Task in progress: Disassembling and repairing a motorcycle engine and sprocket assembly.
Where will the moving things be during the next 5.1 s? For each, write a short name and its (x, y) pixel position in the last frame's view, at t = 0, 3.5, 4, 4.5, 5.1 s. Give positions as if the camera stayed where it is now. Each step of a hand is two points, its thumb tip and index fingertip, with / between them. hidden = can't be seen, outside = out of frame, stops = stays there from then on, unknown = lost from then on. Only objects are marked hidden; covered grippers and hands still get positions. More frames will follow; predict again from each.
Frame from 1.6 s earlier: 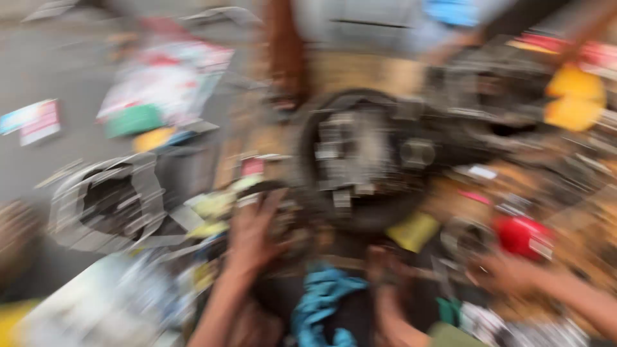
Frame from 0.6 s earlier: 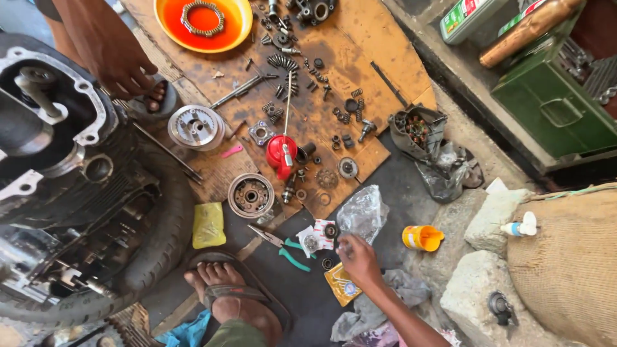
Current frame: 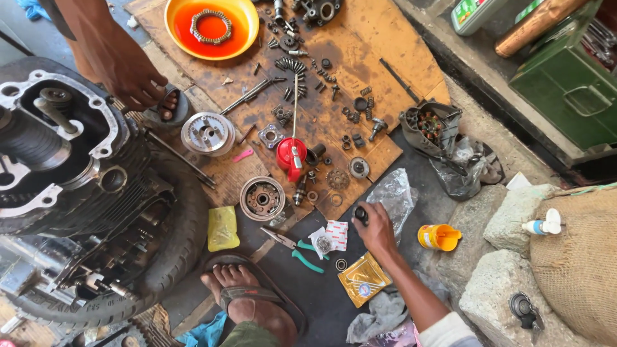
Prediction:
small red-and-white paper packet: (335, 235) hidden hidden outside outside

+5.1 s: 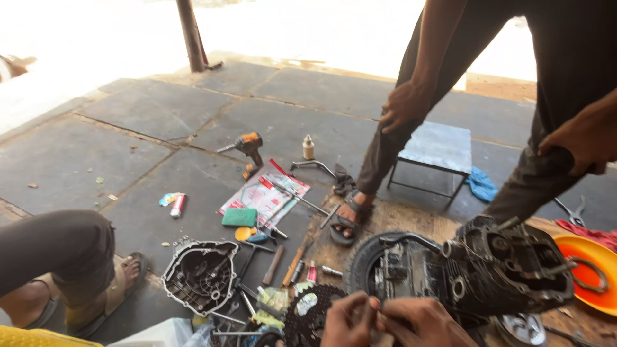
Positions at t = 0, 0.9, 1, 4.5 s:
small red-and-white paper packet: (381, 338) (365, 326) (359, 322) hidden
left hand: (378, 301)/(375, 314) (369, 298)/(367, 312) (369, 303)/(364, 314) outside/(274, 322)
right hand: (379, 316)/(382, 318) (368, 316)/(373, 313) (368, 322)/(371, 319) unknown

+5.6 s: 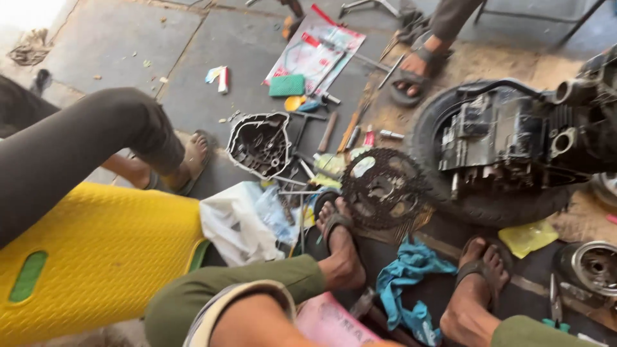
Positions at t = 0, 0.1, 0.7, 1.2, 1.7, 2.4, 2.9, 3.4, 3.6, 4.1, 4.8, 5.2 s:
small red-and-white paper packet: hidden hidden hidden (401, 178) (409, 186) (409, 208) (369, 170) (406, 178) (386, 193) (384, 260) stops
small shiny ball bearing: hidden hidden hidden hidden hidden hidden hidden hidden (437, 167) (431, 192) (428, 188) (426, 184)
small clear plastic wrapper: hidden hidden hidden hidden hidden hidden hidden hidden (433, 169) (429, 193) (424, 186) (422, 182)
torn white paper strip: hidden hidden hidden hidden hidden hidden (389, 281) (389, 239) (389, 239) hidden hidden hidden

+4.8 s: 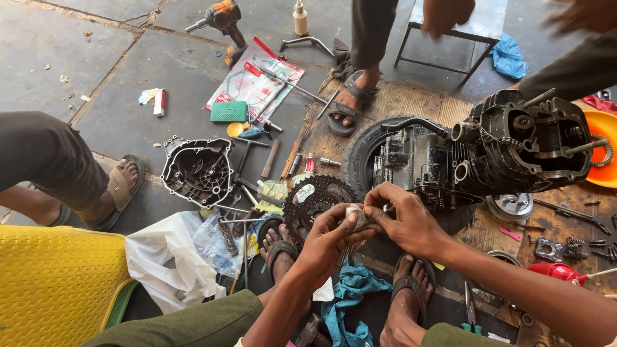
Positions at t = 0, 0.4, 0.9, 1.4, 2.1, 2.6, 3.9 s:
small shiny ball bearing: (355, 218) (352, 215) (358, 218) (349, 215) (360, 221) (388, 222) hidden
small clear plastic wrapper: (355, 215) (353, 211) (359, 217) (352, 211) (370, 211) (378, 259) (357, 252)
left hand: (352, 213)/(366, 210) (358, 220)/(364, 202) (361, 228)/(362, 210) (353, 218)/(363, 214) (359, 223)/(359, 224) (375, 265)/(381, 243) unknown
right hand: (367, 210)/(369, 207) (365, 218)/(363, 208) (366, 217)/(372, 211) (361, 216)/(365, 211) (379, 192)/(370, 203) (381, 207)/(375, 218) (488, 286)/(491, 299)

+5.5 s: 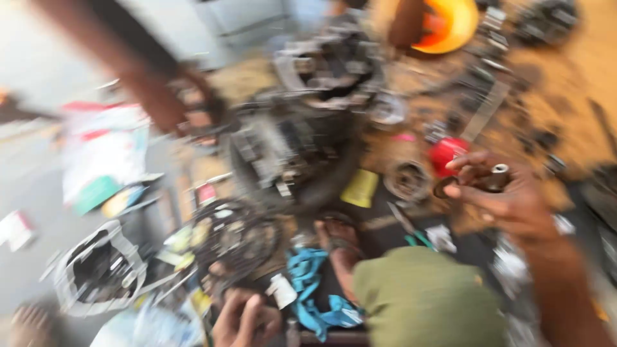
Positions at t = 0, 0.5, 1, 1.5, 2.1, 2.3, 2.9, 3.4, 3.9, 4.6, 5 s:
small shiny ball bearing: (445, 187) (336, 244) (226, 303) (232, 289) (230, 290) (230, 290) (228, 290) (211, 282) (151, 317) (135, 333) (143, 323)
steel camshaft: (487, 177) (231, 299) (235, 250) (241, 257) (242, 265) (243, 265) (246, 252) (207, 250) (191, 281) (183, 292) (185, 284)
left hand: (268, 328)/(272, 331) (221, 322)/(243, 326) (210, 297)/(231, 283) (228, 284)/(240, 268) (234, 294)/(235, 271) (233, 295)/(233, 272) (222, 290)/(229, 283) (209, 289)/(213, 284) (158, 322)/(149, 318) (154, 326)/(134, 320) (137, 328)/(137, 306)
right hand: (452, 193)/(455, 174) (216, 334)/(238, 310) (211, 266)/(230, 269) (230, 285)/(233, 270) (233, 285)/(230, 270) (234, 285)/(233, 270) (233, 279)/(242, 272) (200, 237)/(201, 239) (194, 273)/(191, 268) (192, 275)/(183, 276) (189, 271)/(184, 267)

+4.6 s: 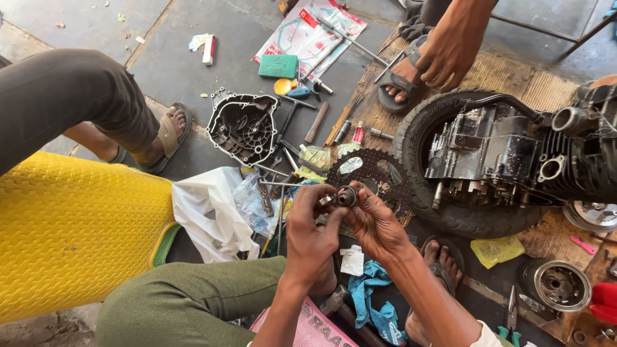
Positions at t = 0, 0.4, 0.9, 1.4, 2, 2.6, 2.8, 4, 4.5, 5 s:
small shiny ball bearing: (326, 200) (324, 196) (334, 193) (336, 198) (336, 201) (361, 188) (376, 171) hidden hidden hidden
steel camshaft: (346, 197) (359, 193) (358, 196) (355, 194) (362, 196) (373, 188) (386, 172) hidden hidden hidden
left hand: (342, 207)/(334, 190) (319, 196)/(326, 180) (331, 202)/(331, 178) (338, 210)/(336, 188) (339, 213)/(334, 188) (372, 197)/(370, 174) (386, 178)/(384, 159) (385, 166)/(389, 145) unknown
right hand: (365, 190)/(354, 185) (375, 187)/(364, 180) (376, 191)/(366, 181) (372, 189)/(365, 183) (376, 197)/(379, 186) (381, 195)/(368, 181) (389, 184)/(381, 167) (475, 226)/(470, 214) outside outside

